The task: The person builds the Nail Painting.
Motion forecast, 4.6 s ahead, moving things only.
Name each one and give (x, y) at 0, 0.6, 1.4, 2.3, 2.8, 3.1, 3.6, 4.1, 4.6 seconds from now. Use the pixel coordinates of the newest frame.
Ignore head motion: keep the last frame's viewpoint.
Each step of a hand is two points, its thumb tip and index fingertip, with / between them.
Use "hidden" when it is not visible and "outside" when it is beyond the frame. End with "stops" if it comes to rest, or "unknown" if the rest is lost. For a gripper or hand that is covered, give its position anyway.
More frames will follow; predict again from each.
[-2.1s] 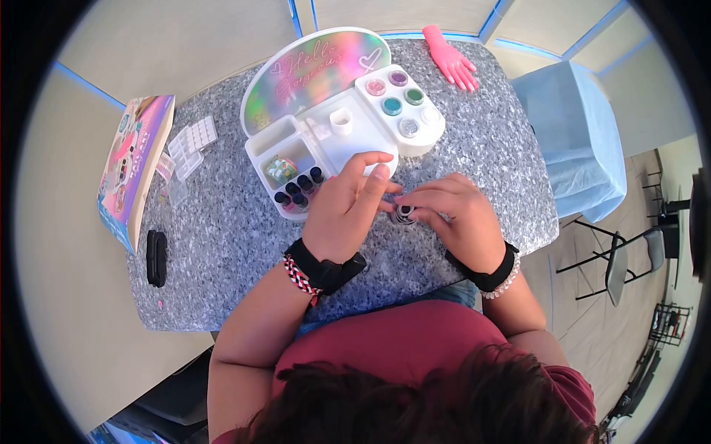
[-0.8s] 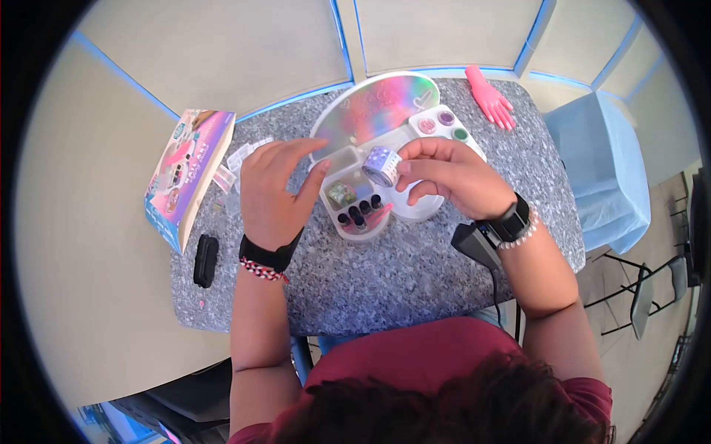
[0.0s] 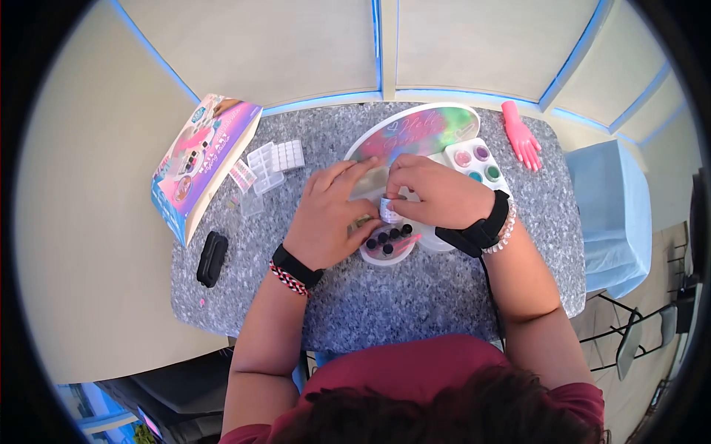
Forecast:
clear plastic nail tray: (265, 168) (265, 168) (265, 168) (274, 170) (362, 162) (378, 165) stops
sheet of white adhesive tabs: (289, 155) (289, 155) (289, 155) (289, 155) hidden hidden hidden (304, 155) (300, 141)
left hand: (373, 222)/(371, 214) (375, 219)/(374, 193) (279, 160)/(267, 151) (274, 199)/(264, 132) (361, 193)/(355, 127) (354, 177)/(358, 144) (347, 159)/(353, 145) (301, 157)/(284, 140) (288, 146)/(277, 140)
right hand: (397, 202)/(398, 194) (391, 201)/(392, 196) (396, 200)/(389, 185) (533, 163)/(520, 167) (532, 168)/(517, 168) (534, 169)/(519, 169) (537, 170)/(523, 171) (549, 181)/(535, 182) (546, 185)/(529, 188)

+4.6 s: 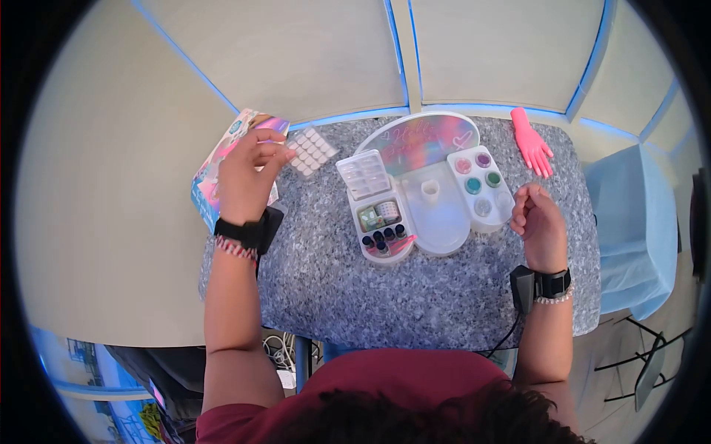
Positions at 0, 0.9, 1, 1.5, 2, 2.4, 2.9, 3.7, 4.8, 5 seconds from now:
sheet of white adhesive tabs: (310, 151) (371, 189) (371, 189) (371, 189) hidden hidden hidden hidden hidden hidden
small transparent sheet: hidden hidden hidden (307, 204) (378, 183) hidden hidden hidden hidden hidden
pink nail sticker strip: (266, 186) (266, 186) (266, 186) (266, 186) (266, 186) (266, 186) (271, 181) (341, 188) (372, 186) (372, 186)
left hand: (296, 154)/(287, 149) (283, 199)/(269, 189) (277, 220)/(260, 204) (295, 215)/(282, 193) (366, 186)/(372, 179) (372, 182)/(369, 174) (280, 194)/(264, 174) (338, 193)/(330, 189) (259, 198)/(254, 195) (264, 202)/(259, 201)

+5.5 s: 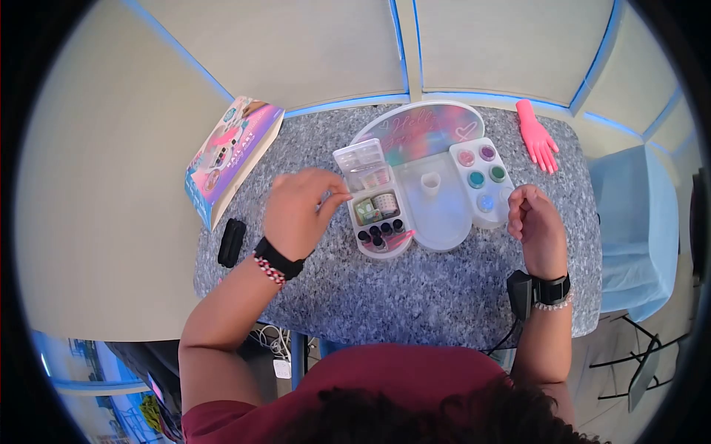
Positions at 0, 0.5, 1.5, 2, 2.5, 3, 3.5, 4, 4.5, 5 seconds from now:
pink practice hand: (537, 138) (537, 138) (462, 171) (420, 179) (425, 171) (432, 166) stops
left hand: (341, 194)/(337, 189) (355, 188)/(355, 186) (273, 171)/(316, 161) unknown
right hand: (533, 189)/(513, 194) (547, 176)/(529, 181) (470, 192)/(468, 145) (420, 213)/(431, 162) (419, 206)/(435, 157) (520, 161)/(525, 152) (563, 176)/(544, 180) (569, 176)/(563, 210) (564, 175)/(557, 207) (565, 175)/(558, 206)

